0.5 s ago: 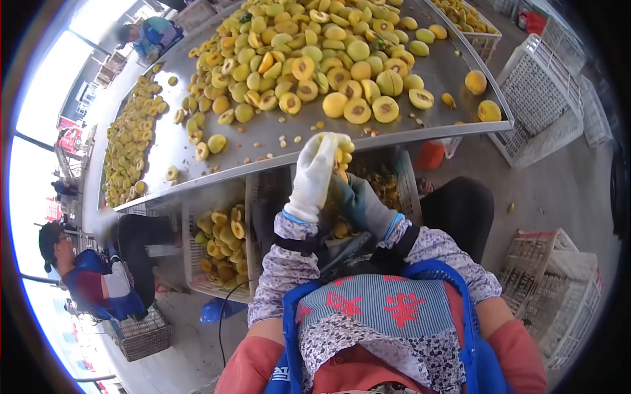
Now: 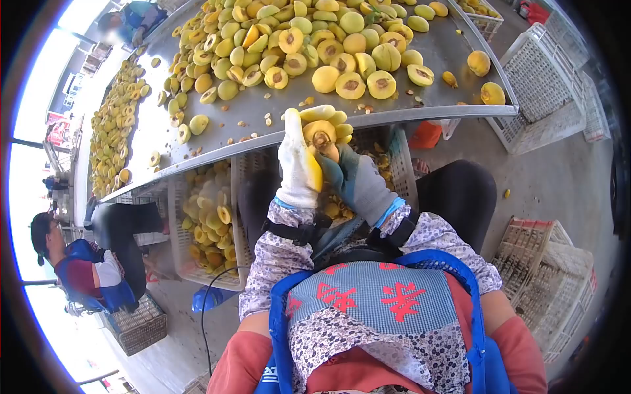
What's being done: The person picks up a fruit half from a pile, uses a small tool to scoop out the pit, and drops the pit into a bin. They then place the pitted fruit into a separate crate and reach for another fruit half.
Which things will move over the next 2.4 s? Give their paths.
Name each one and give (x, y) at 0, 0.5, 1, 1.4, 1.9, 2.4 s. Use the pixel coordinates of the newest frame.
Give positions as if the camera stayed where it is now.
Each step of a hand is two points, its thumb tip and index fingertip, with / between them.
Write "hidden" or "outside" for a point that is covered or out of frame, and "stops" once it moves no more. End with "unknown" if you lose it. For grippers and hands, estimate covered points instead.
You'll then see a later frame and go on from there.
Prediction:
yellow peach half: (319, 136) (322, 139) (332, 142) (348, 133) (346, 146) (339, 143)
small pitting tool with wooden handle: (329, 152) (335, 153) (339, 156) (343, 158) (342, 160) (338, 161)
left hand: (288, 111)/(327, 110) (292, 108)/(332, 116) (306, 103)/(345, 122) (341, 122)/(351, 106) (318, 104)/(359, 133) (313, 107)/(353, 137)
right hand: (321, 162)/(326, 152) (333, 164)/(343, 156) (335, 168)/(339, 158) (336, 166)/(325, 171) (334, 167)/(333, 173) (331, 167)/(331, 192)

